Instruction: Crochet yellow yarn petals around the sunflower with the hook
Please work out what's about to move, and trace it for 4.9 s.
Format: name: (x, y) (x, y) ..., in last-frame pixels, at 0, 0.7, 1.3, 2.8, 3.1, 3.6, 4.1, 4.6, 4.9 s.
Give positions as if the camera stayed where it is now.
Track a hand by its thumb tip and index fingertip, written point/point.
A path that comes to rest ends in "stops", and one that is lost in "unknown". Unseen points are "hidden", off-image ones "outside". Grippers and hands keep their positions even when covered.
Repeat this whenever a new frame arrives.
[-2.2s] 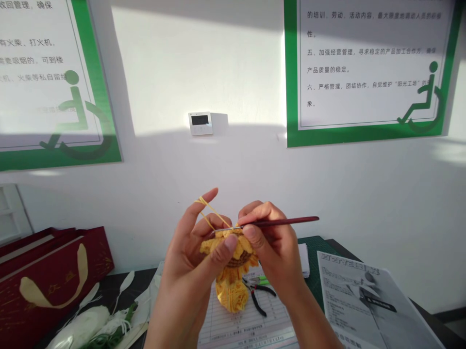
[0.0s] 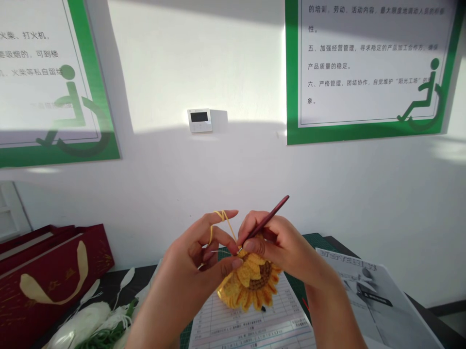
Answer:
crochet hook with dark red handle: (263, 223) (266, 216) (254, 225) (250, 223) (251, 224) (262, 237) (271, 234) (275, 243) (263, 223)
yellow crocheted sunflower: (253, 276) (240, 255) (229, 248) (234, 252) (233, 253) (228, 270) (238, 280) (231, 270) (232, 263)
left hand: (242, 254)/(236, 216) (234, 234)/(208, 195) (221, 227)/(182, 187) (222, 241)/(197, 199) (225, 239)/(199, 200) (228, 242)/(197, 198) (228, 247)/(195, 199) (225, 237)/(192, 200) (224, 236)/(188, 202)
right hand: (240, 244)/(242, 246) (239, 224)/(239, 227) (227, 228)/(227, 226) (226, 231)/(226, 232) (230, 230)/(229, 232) (231, 238)/(228, 243) (254, 241)/(251, 245) (246, 241)/(239, 248) (254, 231)/(250, 232)

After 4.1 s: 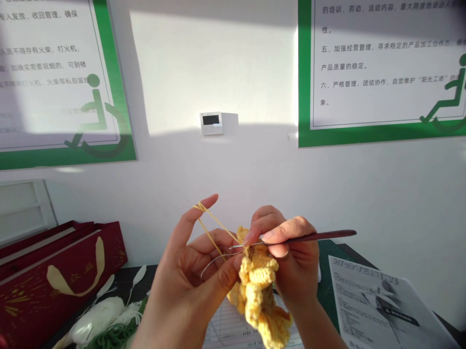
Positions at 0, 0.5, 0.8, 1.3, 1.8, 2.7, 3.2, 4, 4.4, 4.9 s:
crochet hook with dark red handle: (295, 239) (298, 249) (284, 228) (297, 225) (312, 236) (326, 247) (330, 269) (329, 264) (328, 269) (311, 238)
yellow crocheted sunflower: (260, 286) (251, 275) (253, 267) (254, 276) (250, 275) (253, 274) (250, 272) (255, 253) (254, 251) (256, 254)
left hand: (248, 250)/(212, 200) (245, 240)/(209, 200) (243, 239)/(205, 202) (246, 242)/(210, 202) (244, 242)/(209, 204) (243, 236)/(212, 205) (243, 237)/(210, 206) (248, 238)/(210, 203) (243, 236)/(209, 203) (244, 236)/(212, 203)
right hand: (277, 246)/(272, 249) (266, 245)/(259, 252) (274, 235)/(269, 236) (288, 234)/(282, 236) (278, 243)/(275, 247) (283, 248)/(276, 250) (272, 251)/(267, 263) (279, 251)/(272, 249) (278, 255)/(272, 255) (285, 236)/(281, 244)

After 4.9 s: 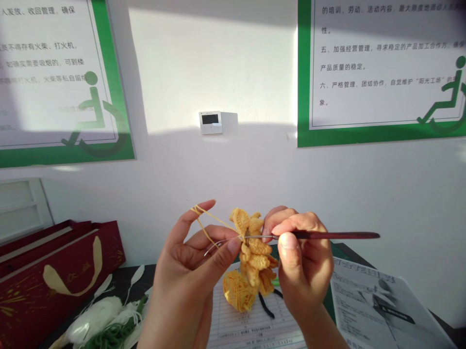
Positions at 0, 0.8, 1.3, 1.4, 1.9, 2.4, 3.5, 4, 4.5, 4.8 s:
crochet hook with dark red handle: (309, 236) (320, 241) (317, 287) (299, 294) (303, 281) (277, 281) (280, 217) (279, 225) (288, 241) (291, 245)
yellow crocheted sunflower: (254, 252) (256, 253) (250, 257) (247, 253) (247, 238) (249, 226) (250, 250) (248, 253) (254, 274) (252, 287)
left hand: (243, 234)/(211, 202) (246, 238)/(209, 198) (244, 235)/(207, 202) (243, 234)/(204, 202) (244, 231)/(201, 201) (245, 227)/(202, 198) (243, 230)/(221, 203) (240, 229)/(215, 197) (253, 239)/(228, 202) (254, 240)/(224, 201)
right hand: (284, 234)/(279, 241) (285, 236)/(280, 243) (273, 249)/(263, 260) (267, 252)/(258, 264) (264, 250)/(262, 257) (256, 242)/(253, 257) (265, 213)/(268, 229) (259, 230)/(262, 232) (264, 247)/(265, 239) (262, 249)/(265, 242)

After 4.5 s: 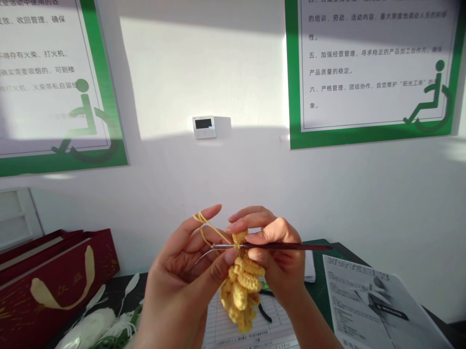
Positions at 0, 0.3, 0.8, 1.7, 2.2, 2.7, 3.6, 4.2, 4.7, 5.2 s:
crochet hook with dark red handle: (273, 246) (277, 250) (277, 248) (292, 252) (300, 262) (291, 232) (293, 232) (271, 229) (279, 244) (271, 242)
yellow crocheted sunflower: (241, 281) (239, 294) (240, 293) (248, 295) (241, 302) (236, 308) (229, 308) (235, 297) (239, 295) (231, 233)
left hand: (240, 246)/(217, 210) (241, 247)/(214, 209) (239, 247)/(212, 210) (243, 251)/(214, 205) (231, 252)/(222, 213) (234, 262)/(224, 229) (231, 270)/(229, 251) (240, 257)/(220, 208) (235, 251)/(220, 215) (239, 239)/(210, 209)
right hand: (251, 253)/(251, 245) (249, 255)/(252, 248) (251, 254)/(254, 249) (274, 258)/(268, 263) (280, 265)/(276, 265) (290, 234)/(284, 245) (283, 229)/(277, 246) (253, 224)/(256, 243) (245, 252)/(253, 252) (239, 239)/(244, 242)

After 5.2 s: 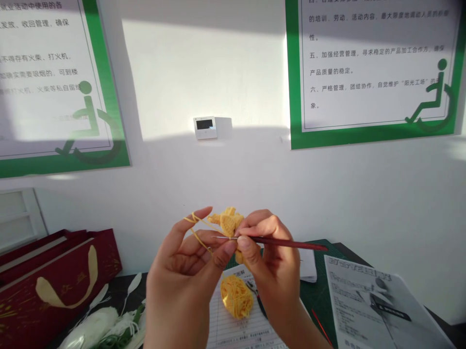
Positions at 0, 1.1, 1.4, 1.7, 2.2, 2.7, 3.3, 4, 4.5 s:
crochet hook with dark red handle: (271, 241) (273, 220) (283, 234) (281, 262) (268, 226) (271, 221) (293, 223) (285, 296) (271, 301)
yellow crocheted sunflower: (232, 233) (244, 251) (245, 256) (239, 251) (241, 253) (245, 257) (249, 268) (238, 248) (234, 248)
left hand: (240, 238)/(211, 209) (236, 244)/(218, 207) (235, 242)/(216, 207) (235, 237)/(219, 211) (236, 241)/(216, 227) (239, 244)/(206, 195) (241, 244)/(205, 200) (240, 242)/(198, 198) (238, 250)/(203, 213)
right hand: (240, 238)/(244, 241) (263, 218)/(257, 228) (254, 234)/(255, 238) (249, 244)/(251, 252) (256, 226)/(254, 232) (262, 223)/(258, 230) (273, 227)/(269, 232) (246, 253)/(241, 263) (243, 251)/(238, 271)

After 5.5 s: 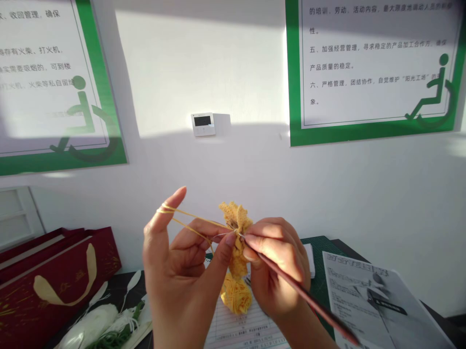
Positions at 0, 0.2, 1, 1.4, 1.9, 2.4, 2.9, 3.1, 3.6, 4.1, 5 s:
crochet hook with dark red handle: (290, 281) (298, 258) (283, 221) (265, 225) (303, 254) (300, 228) (292, 222) (294, 225) (269, 223) (271, 223) (280, 223)
yellow crocheted sunflower: (237, 240) (235, 245) (239, 265) (240, 266) (258, 286) (237, 294) (233, 299) (232, 298) (241, 292) (240, 284) (255, 282)
left hand: (236, 227)/(183, 190) (234, 231)/(189, 195) (232, 233)/(197, 195) (234, 234)/(203, 195) (258, 249)/(237, 201) (232, 243)/(221, 203) (229, 239)/(227, 209) (228, 242)/(226, 202) (237, 235)/(230, 212) (244, 243)/(212, 192) (238, 239)/(219, 206)
right hand: (251, 247)/(242, 249) (256, 243)/(253, 240) (274, 214)/(268, 229) (252, 223)/(257, 233) (273, 245)/(271, 256) (289, 230)/(282, 235) (281, 220)/(274, 232) (280, 226)/(275, 232) (254, 218)/(260, 233) (257, 219)/(261, 236) (269, 230)/(265, 231)

